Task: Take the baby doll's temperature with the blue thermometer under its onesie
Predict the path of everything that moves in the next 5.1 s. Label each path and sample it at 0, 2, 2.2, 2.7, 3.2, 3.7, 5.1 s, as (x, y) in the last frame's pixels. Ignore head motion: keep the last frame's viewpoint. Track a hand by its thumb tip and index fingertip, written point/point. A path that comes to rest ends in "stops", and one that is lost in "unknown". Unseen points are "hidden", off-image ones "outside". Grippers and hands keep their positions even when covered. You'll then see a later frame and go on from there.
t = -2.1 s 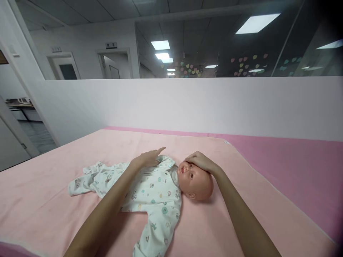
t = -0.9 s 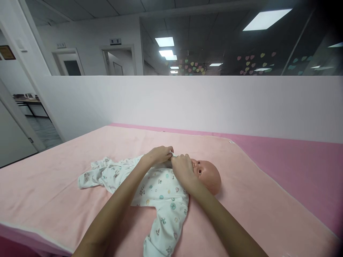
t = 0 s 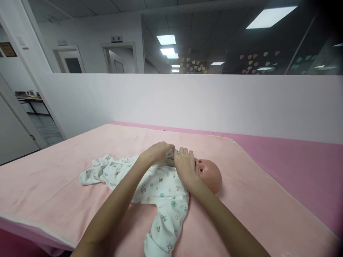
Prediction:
blue-tipped thermometer: hidden (183, 155) (186, 148) (180, 138) (196, 204) (215, 217) (219, 225)
left hand: (167, 155)/(170, 155) (139, 163)/(149, 156) (161, 163)/(169, 144) (165, 159)/(170, 141) (173, 164)/(176, 160) (169, 166)/(178, 160) (173, 169)/(178, 166)
right hand: (184, 162)/(179, 160) (195, 150)/(194, 157) (205, 139)/(197, 143) (207, 138)/(197, 133) (219, 213)/(207, 203) (233, 249)/(219, 232) (178, 172)/(174, 166)

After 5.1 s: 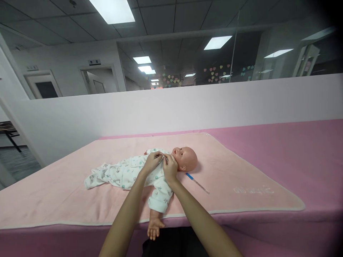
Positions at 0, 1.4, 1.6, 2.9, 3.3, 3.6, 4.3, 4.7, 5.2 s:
left hand: (162, 157)/(166, 155) (161, 160)/(166, 157) (161, 160)/(166, 156) (161, 160)/(165, 157) (160, 160)/(163, 159) (159, 161)/(161, 161) (160, 156)/(159, 154) (159, 156)/(159, 154) (148, 155)/(152, 154)

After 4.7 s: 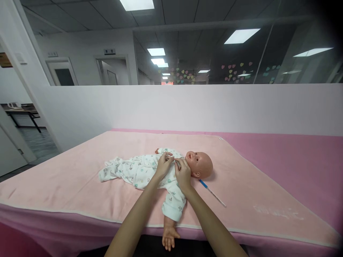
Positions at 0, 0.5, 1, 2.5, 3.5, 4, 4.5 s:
left hand: (173, 158)/(172, 156) (163, 157)/(166, 155) (165, 156)/(170, 156) (168, 161)/(169, 161) (163, 162)/(166, 159) (164, 163)/(167, 160) (165, 166)/(168, 162)
right hand: (177, 162)/(174, 160) (178, 162)/(176, 157) (167, 161)/(166, 160) (170, 161)/(169, 163) (169, 160)/(168, 161) (172, 160)/(170, 161) (174, 160)/(170, 160)

